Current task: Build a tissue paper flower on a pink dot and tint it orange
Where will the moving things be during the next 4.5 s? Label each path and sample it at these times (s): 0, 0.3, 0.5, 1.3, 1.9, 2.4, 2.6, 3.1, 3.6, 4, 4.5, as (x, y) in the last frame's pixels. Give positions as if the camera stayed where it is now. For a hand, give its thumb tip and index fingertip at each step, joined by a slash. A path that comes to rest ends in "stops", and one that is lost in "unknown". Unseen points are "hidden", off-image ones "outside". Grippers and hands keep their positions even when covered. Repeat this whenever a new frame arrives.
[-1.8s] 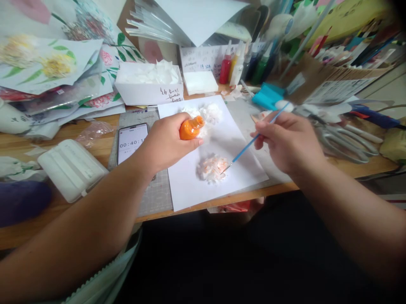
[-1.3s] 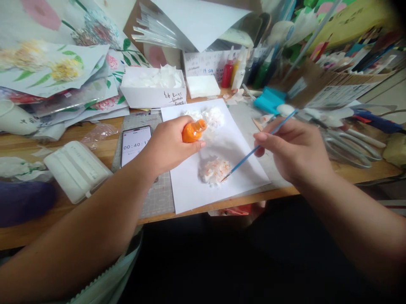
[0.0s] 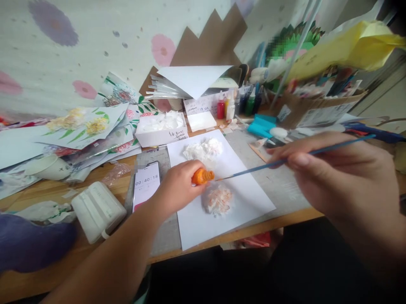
thin blue paintbrush: (293, 159) (262, 171) (258, 171) (257, 169) (258, 170) (277, 216) (276, 228) (277, 232) (289, 182) (264, 177) (256, 175)
right hand: (284, 154)/(286, 152) (262, 163)/(265, 164) (255, 169)/(258, 169) (255, 166)/(257, 166) (256, 168)/(258, 169) (259, 218)/(254, 219) (263, 228)/(260, 232) (258, 226)/(259, 231) (276, 187)/(279, 189) (255, 178)/(261, 181) (250, 168)/(254, 172)

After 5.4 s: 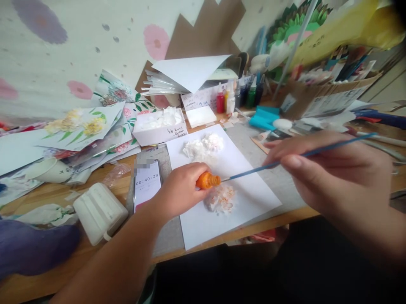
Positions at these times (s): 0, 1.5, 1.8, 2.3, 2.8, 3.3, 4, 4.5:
thin blue paintbrush: (296, 158) (267, 174) (266, 176) (265, 174) (271, 166) (266, 168) (268, 166) (271, 166)
right hand: (280, 163)/(281, 161) (263, 172)/(267, 172) (261, 174)/(264, 175) (260, 175)/(264, 174) (264, 165)/(269, 166) (260, 169)/(265, 171) (261, 167)/(265, 167) (264, 163)/(269, 166)

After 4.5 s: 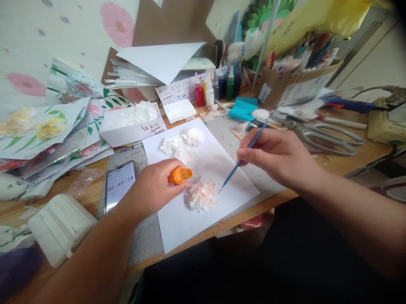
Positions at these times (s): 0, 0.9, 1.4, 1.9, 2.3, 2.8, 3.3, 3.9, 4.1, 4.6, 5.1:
thin blue paintbrush: (242, 158) (244, 161) (252, 154) (254, 151) (252, 155) (248, 155) (244, 152) (242, 150) (242, 151) (246, 151) (246, 148)
right hand: (235, 156)/(241, 158) (237, 161)/(242, 164) (241, 162)/(238, 160) (250, 150)/(249, 149) (245, 156)/(249, 160) (243, 155)/(246, 161) (240, 151)/(244, 157) (241, 148)/(243, 152) stops

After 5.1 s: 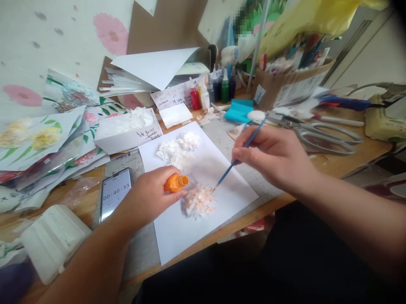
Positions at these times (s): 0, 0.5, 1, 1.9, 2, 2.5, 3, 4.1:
thin blue paintbrush: (240, 153) (234, 162) (225, 168) (219, 178) (218, 179) (218, 180) (213, 184) (232, 153)
right hand: (234, 153)/(237, 157) (229, 161)/(232, 165) (222, 167)/(222, 168) (220, 178)/(216, 180) (219, 179)/(217, 180) (221, 178)/(217, 179) (213, 185)/(210, 184) (230, 154)/(229, 155)

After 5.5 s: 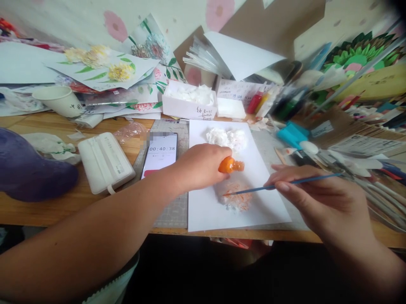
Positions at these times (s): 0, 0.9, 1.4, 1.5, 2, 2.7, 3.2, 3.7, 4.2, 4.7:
thin blue paintbrush: (280, 184) (276, 190) (277, 187) (278, 186) (268, 185) (271, 185) (266, 183) (271, 181) (286, 179) (275, 181)
right hand: (277, 188)/(277, 188) (272, 193)/(269, 194) (270, 190)/(269, 188) (272, 189)/(270, 189) (263, 186)/(261, 187) (267, 184)/(263, 184) (262, 185)/(260, 185) (266, 183)/(264, 183) (279, 176)/(274, 172) (272, 183)/(271, 186)

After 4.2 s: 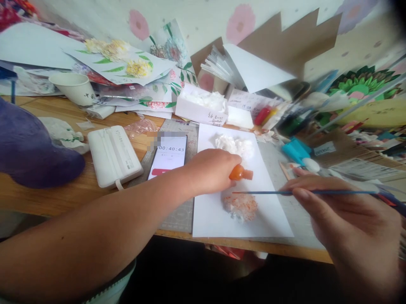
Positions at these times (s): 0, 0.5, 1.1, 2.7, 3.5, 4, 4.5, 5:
small orange paint bottle: (239, 173) (239, 173) (233, 172) (236, 169) (236, 169) (235, 168) (232, 168) (230, 168)
thin blue paintbrush: (302, 193) (289, 194) (349, 187) hidden (281, 184) (285, 181) (285, 181) (297, 181)
left hand: (232, 182)/(230, 176) (232, 181)/(230, 175) (234, 182)/(229, 177) (233, 177)/(227, 172) (231, 175)/(227, 171) (229, 175)/(226, 172) stops
right hand: (294, 190)/(291, 186) (285, 196)/(285, 199) (341, 187)/(345, 187) unknown

